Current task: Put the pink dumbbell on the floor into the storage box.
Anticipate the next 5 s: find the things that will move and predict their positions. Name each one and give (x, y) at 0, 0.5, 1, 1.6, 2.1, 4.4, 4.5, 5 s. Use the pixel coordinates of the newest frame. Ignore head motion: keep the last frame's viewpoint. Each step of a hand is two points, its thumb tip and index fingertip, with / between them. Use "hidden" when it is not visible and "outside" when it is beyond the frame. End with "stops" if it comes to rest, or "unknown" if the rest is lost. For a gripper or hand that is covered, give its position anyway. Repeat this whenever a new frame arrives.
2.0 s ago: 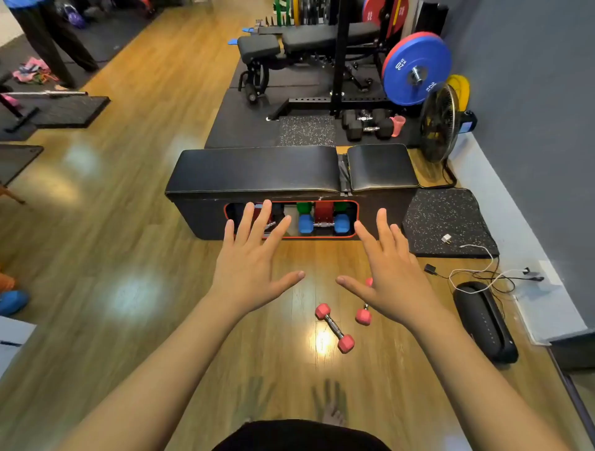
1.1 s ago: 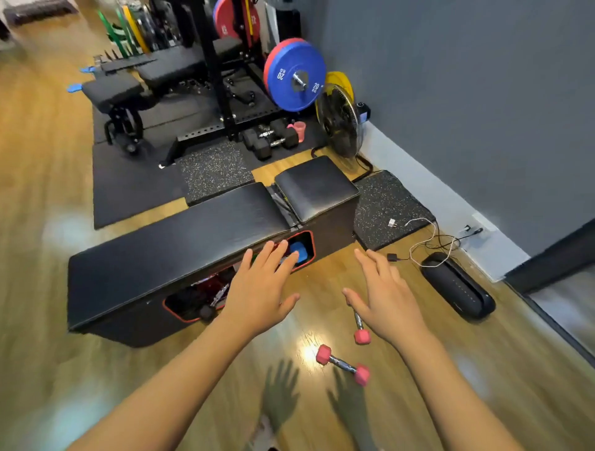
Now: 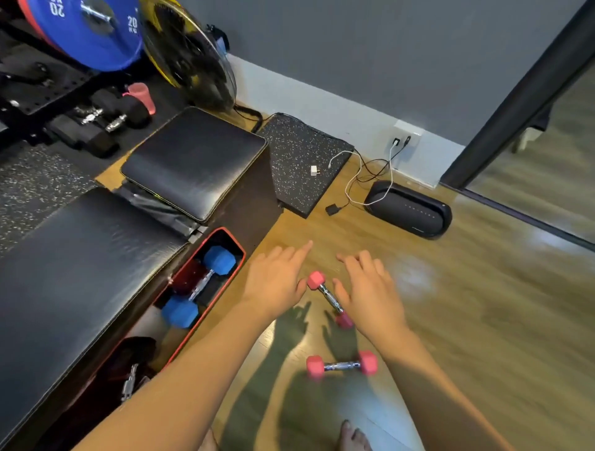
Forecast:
pink dumbbell: (330, 299) (330, 299) (330, 299) (322, 303) (267, 296) (176, 272) (175, 273) (175, 279)
left hand: (308, 277)/(307, 239) (312, 308)/(317, 287) (322, 300)/(332, 289) (316, 298)/(317, 294) (255, 297)/(255, 292) (171, 283)/(179, 289) (172, 283)/(181, 293) (231, 289)/(225, 290)
right hand: (335, 280)/(340, 258) (325, 311)/(327, 302) (339, 308)/(339, 303) (325, 309)/(330, 306) (274, 303)/(277, 300) (186, 266)/(190, 256) (185, 268)/(189, 256) (227, 279)/(221, 277)

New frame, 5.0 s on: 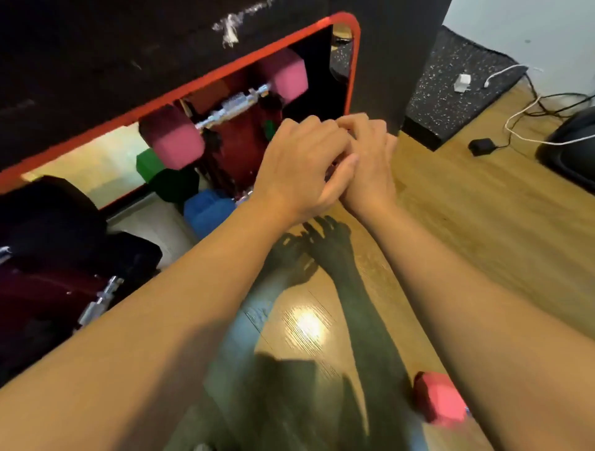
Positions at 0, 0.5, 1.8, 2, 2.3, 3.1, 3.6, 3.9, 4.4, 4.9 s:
pink dumbbell: (470, 409) (470, 409) (471, 377) (454, 354) (429, 327) (413, 322) (412, 322) (411, 321) (412, 321) (348, 232)
left hand: (355, 154)/(336, 159) (520, 373)/(497, 325) (433, 403)/(427, 352) (415, 383)/(410, 334) (394, 356)/(386, 312) (383, 346)/(375, 302) (403, 325)/(392, 309) (393, 338)/(379, 312) (376, 346)/(365, 305) (324, 265)/(299, 229)
right hand: (333, 153)/(329, 133) (477, 319)/(480, 305) (518, 411)/(524, 370) (493, 382)/(499, 344) (467, 352)/(475, 314) (448, 340)/(456, 307) (423, 335)/(425, 318) (440, 331)/(439, 314) (440, 336)/(453, 312) (376, 237)/(394, 201)

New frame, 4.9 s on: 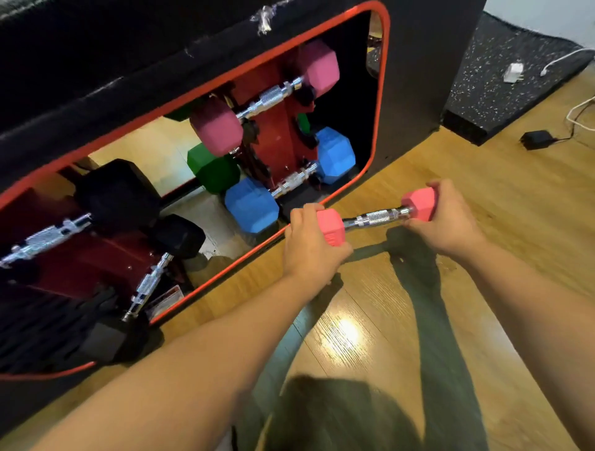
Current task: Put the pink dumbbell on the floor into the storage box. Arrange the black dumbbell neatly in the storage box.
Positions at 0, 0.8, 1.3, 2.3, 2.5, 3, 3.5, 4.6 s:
pink dumbbell: (377, 219) (291, 145) stops
left hand: (350, 247)/(326, 212) (267, 170)/(240, 165) (261, 170)/(233, 163) (266, 164)/(235, 161) (267, 162)/(244, 169) (164, 148)/(156, 156) unknown
right hand: (406, 224)/(426, 188) (320, 131)/(340, 96) (323, 118)/(331, 98) (300, 135)/(321, 113) (290, 142)/(311, 114) (168, 95)/(187, 70) unknown

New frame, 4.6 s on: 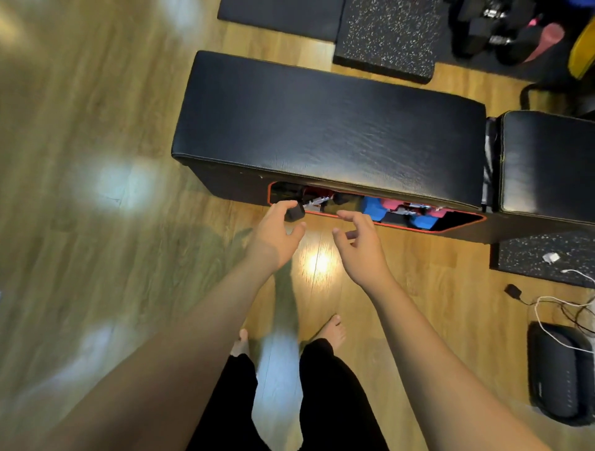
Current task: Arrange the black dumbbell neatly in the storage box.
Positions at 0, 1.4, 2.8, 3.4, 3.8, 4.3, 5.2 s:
left hand: (303, 222)/(295, 202) (301, 215)/(293, 197) (290, 209)/(294, 189) (295, 193)/(288, 178) (310, 205)/(291, 182) (304, 199)/(291, 180) (304, 198)/(291, 181)
right hand: (335, 228)/(336, 213) (306, 209)/(308, 208) (291, 199)/(300, 198) (300, 201)/(299, 197) (325, 204)/(352, 207) (316, 199)/(348, 191) (321, 201)/(348, 192)

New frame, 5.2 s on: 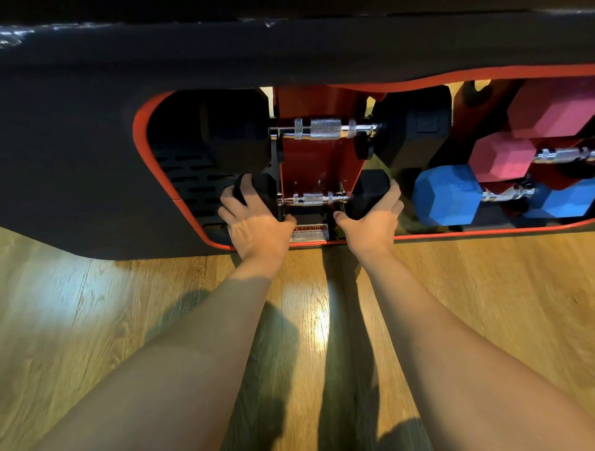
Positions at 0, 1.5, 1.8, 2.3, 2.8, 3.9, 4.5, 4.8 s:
left hand: (288, 213)/(246, 177) (289, 213)/(248, 179) (288, 213)/(247, 179) (302, 202)/(238, 177) (298, 157)/(207, 140) (289, 143)/(205, 117) (294, 144)/(205, 114) (300, 145)/(204, 113)
right hand: (331, 200)/(394, 162) (336, 207)/(395, 171) (334, 206)/(396, 171) (323, 186)/(410, 157) (352, 143)/(453, 129) (354, 142)/(446, 117) (354, 139)/(453, 117) (353, 138)/(456, 119)

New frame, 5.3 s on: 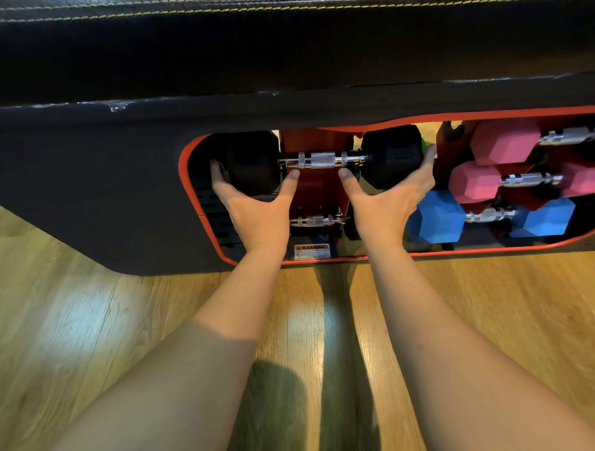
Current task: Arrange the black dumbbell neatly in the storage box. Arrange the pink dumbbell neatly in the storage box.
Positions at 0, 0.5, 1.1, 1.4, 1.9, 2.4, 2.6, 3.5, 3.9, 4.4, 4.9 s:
pink dumbbell: (571, 136) (571, 136) (571, 136) (571, 136) (543, 136) (544, 137) (547, 137) (535, 137) stops
pink dumbbell: (529, 179) (529, 179) (529, 179) (529, 179) (529, 179) (529, 179) (529, 179) (529, 179) (529, 179) (517, 181) (520, 181)
left hand: (297, 167)/(220, 158) (321, 190)/(270, 203) (559, 190)/(508, 145) (579, 171)/(488, 152) (533, 153)/(457, 157) (528, 155)/(475, 166) (528, 155)/(481, 162) (543, 145)/(461, 135) (508, 203)/(458, 174) (492, 199)/(453, 169) (491, 199)/(452, 170)
right hand: (342, 167)/(428, 150) (344, 168)/(431, 147) outside outside (579, 145)/outside (579, 145)/outside (585, 145)/(594, 166) outside (545, 199)/outside (533, 192)/(576, 188) (537, 192)/(576, 191)

